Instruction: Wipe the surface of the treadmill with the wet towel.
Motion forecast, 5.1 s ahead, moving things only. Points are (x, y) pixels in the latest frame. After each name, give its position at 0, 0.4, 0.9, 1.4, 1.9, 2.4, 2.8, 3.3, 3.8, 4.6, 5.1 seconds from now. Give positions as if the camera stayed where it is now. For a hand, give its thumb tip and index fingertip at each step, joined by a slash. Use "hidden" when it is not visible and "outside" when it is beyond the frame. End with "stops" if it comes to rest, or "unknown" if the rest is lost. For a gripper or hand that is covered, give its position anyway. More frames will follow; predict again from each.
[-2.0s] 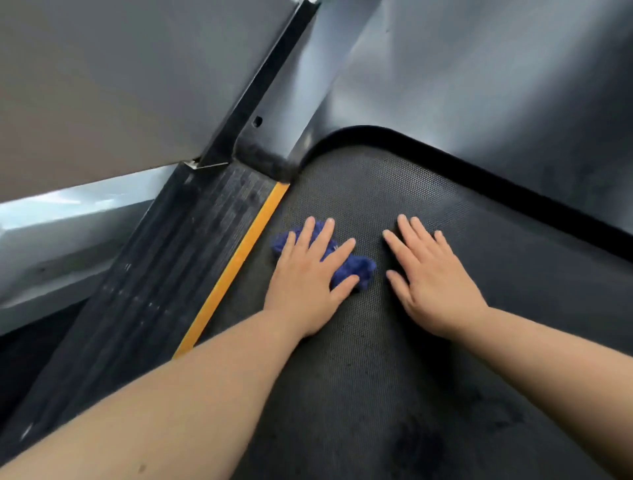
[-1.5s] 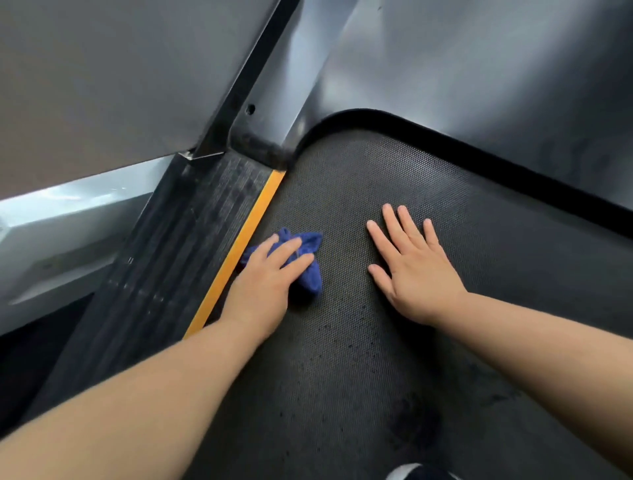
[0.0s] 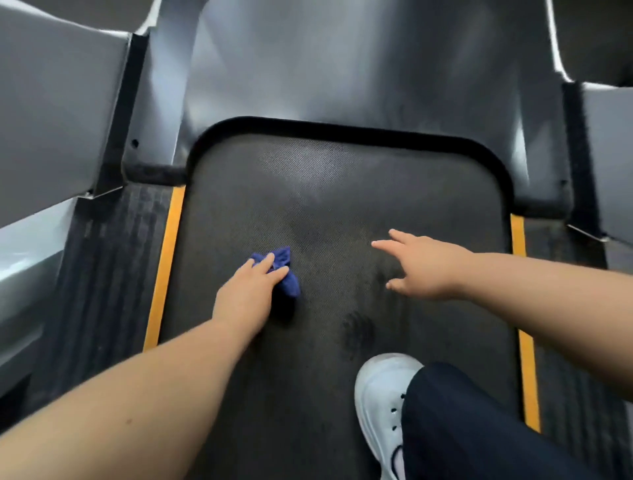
blue towel: (274, 271) (271, 230) (269, 229) (314, 240) (343, 323) (376, 244) (346, 245) (402, 218) (407, 254) (407, 263) (414, 266)
left hand: (264, 276)/(284, 247) (269, 246)/(291, 220) (266, 246)/(288, 222) (309, 254)/(328, 227) (319, 339)/(295, 267) (323, 350)/(301, 269) (320, 349)/(300, 270) (319, 347)/(301, 269) (332, 340)/(312, 265) (358, 345)/(350, 267) (357, 346)/(350, 268)
right hand: (385, 282)/(371, 238) (365, 315)/(368, 245) (365, 318)/(367, 245) (390, 322)/(403, 255) (394, 316)/(404, 254) (381, 257)/(367, 247) (352, 252)/(337, 245) (403, 235)/(395, 214) (412, 271)/(396, 252) (414, 278)/(400, 260) (422, 284)/(410, 262)

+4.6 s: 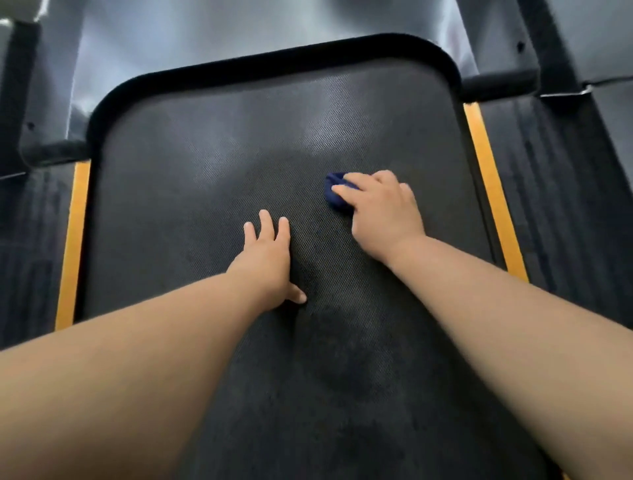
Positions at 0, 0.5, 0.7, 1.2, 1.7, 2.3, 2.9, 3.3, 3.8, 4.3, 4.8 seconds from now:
blue towel: (345, 192) (354, 192) (362, 249) (370, 230) (382, 204) (411, 163) (432, 176) (453, 168) (447, 157) (449, 153) (457, 164)
left hand: (305, 298)/(281, 211) (304, 299)/(282, 213) (306, 299)/(282, 213) (358, 293)/(344, 202) (354, 292)/(352, 207) (351, 291)/(351, 207) (460, 204)/(451, 163) (449, 183)/(463, 150) (447, 169)/(442, 160) (447, 166)/(444, 160) (459, 185)/(462, 180)
right hand: (354, 205)/(337, 191) (363, 210)/(348, 190) (379, 271)/(359, 255) (383, 252)/(369, 225) (390, 218)/(377, 194) (410, 170)/(397, 145) (507, 230)/(516, 190) (511, 230)/(518, 190) stops

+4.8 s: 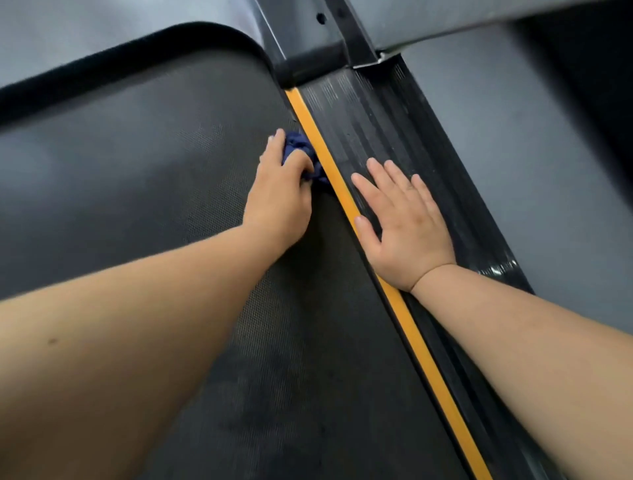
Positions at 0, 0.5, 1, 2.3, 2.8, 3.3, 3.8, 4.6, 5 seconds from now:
blue towel: (300, 156) (321, 209) (325, 257) (274, 357) (246, 284) (247, 313) (263, 353) (221, 285) (219, 393)
left hand: (307, 179)/(308, 172) (311, 231)/(316, 223) (315, 286)/(324, 280) (209, 408)/(168, 316) (208, 414)/(170, 318) (204, 417)/(171, 320) (181, 430)/(144, 333) (173, 454)/(139, 343) (154, 439)/(118, 352)
right hand: (361, 214)/(359, 171) (364, 210)/(358, 171) (365, 210)/(357, 171) (271, 351)/(274, 313) (256, 307)/(262, 274) (267, 316)/(257, 306) (281, 354)/(273, 345) (228, 284)/(219, 277) (223, 384)/(218, 374)

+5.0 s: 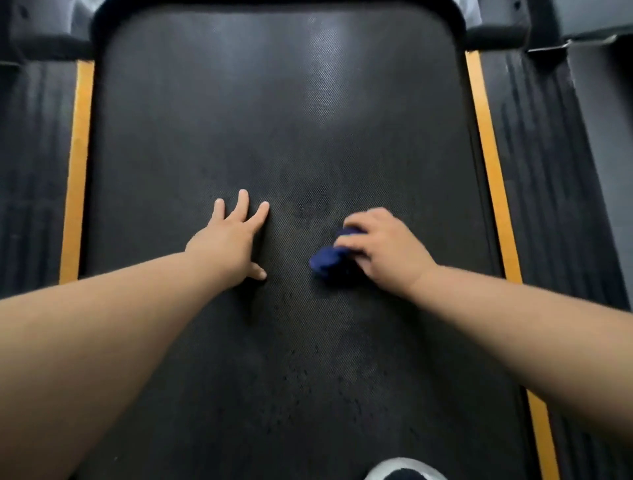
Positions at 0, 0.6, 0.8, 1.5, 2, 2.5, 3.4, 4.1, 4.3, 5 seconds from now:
blue towel: (337, 256) (323, 208) (333, 304) (297, 201) (301, 159) (310, 258) (277, 229) (266, 185) (255, 193) (257, 258)
left hand: (267, 276)/(265, 200) (267, 276)/(264, 198) (264, 279)/(255, 202) (225, 267)/(222, 198) (225, 268)/(222, 199) (225, 268)/(221, 198) (227, 270)/(215, 197) (222, 270)/(203, 200) (223, 271)/(204, 201) (203, 274)/(154, 198)
right hand: (348, 247)/(338, 243) (336, 204)/(324, 197) (331, 310)/(315, 301) (307, 197)/(298, 190) (310, 160)/(303, 155) (322, 285)/(313, 242) (281, 247)/(262, 240) (265, 189)/(256, 188) (236, 204)/(247, 199) (248, 278)/(244, 267)

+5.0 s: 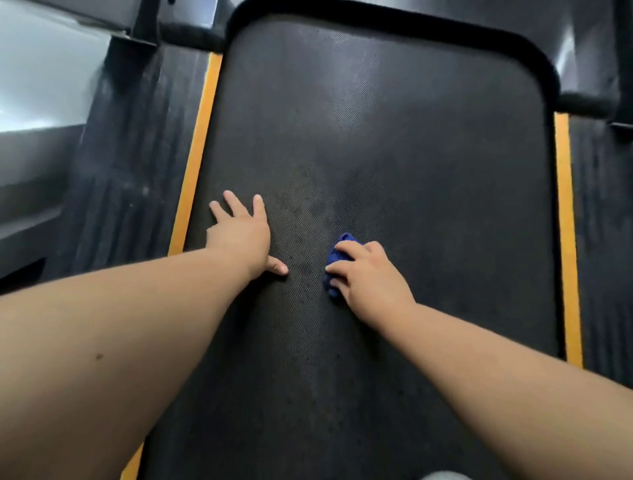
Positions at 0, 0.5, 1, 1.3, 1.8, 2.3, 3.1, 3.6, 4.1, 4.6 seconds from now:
blue towel: (341, 264) (335, 279) (337, 233) (341, 192) (333, 186) (331, 170) (320, 186) (318, 187) (280, 118) (265, 114)
left hand: (290, 269)/(254, 191) (290, 271)/(255, 192) (251, 281)/(264, 197) (238, 281)/(241, 196) (257, 287)/(239, 204) (255, 253)/(249, 174) (252, 257)/(258, 164) (257, 254)/(264, 163) (228, 176)/(197, 128) (224, 179)/(196, 138)
right hand: (331, 281)/(326, 270) (322, 292)/(321, 281) (329, 240)/(330, 231) (334, 194)/(333, 190) (325, 193)/(324, 185) (321, 183)/(319, 176) (312, 204)/(305, 199) (312, 209)/(305, 199) (279, 120)/(272, 110) (260, 114)/(258, 106)

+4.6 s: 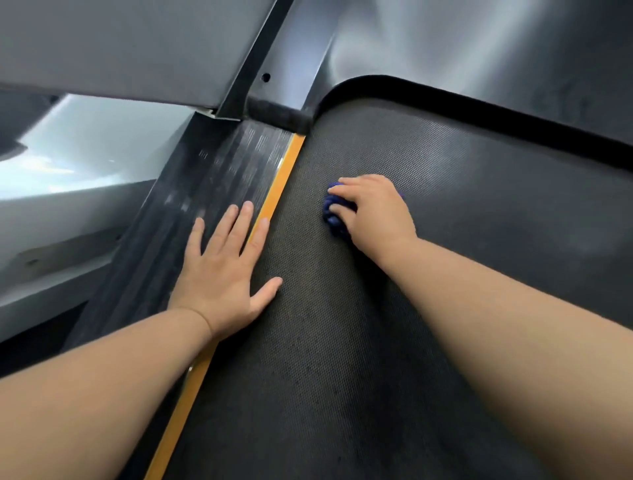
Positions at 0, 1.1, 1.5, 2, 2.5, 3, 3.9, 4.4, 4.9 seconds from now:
blue towel: (338, 205) (317, 196) (316, 203) (313, 210) (298, 218) (256, 355) (278, 388) (314, 330) (327, 370)
left hand: (277, 275)/(257, 221) (253, 258)/(245, 205) (252, 261)/(250, 210) (232, 302)/(233, 247) (225, 304)/(230, 255) (221, 297)/(231, 253) (229, 372)/(238, 304) (258, 404)/(272, 306) (356, 429)/(390, 385)
right hand: (333, 205)/(331, 194) (311, 188)/(313, 179) (310, 193)/(310, 187) (315, 209)/(312, 192) (294, 221)/(290, 213) (247, 375)/(230, 357) (266, 415)/(263, 396) (310, 346)/(305, 332) (442, 387)/(442, 339)

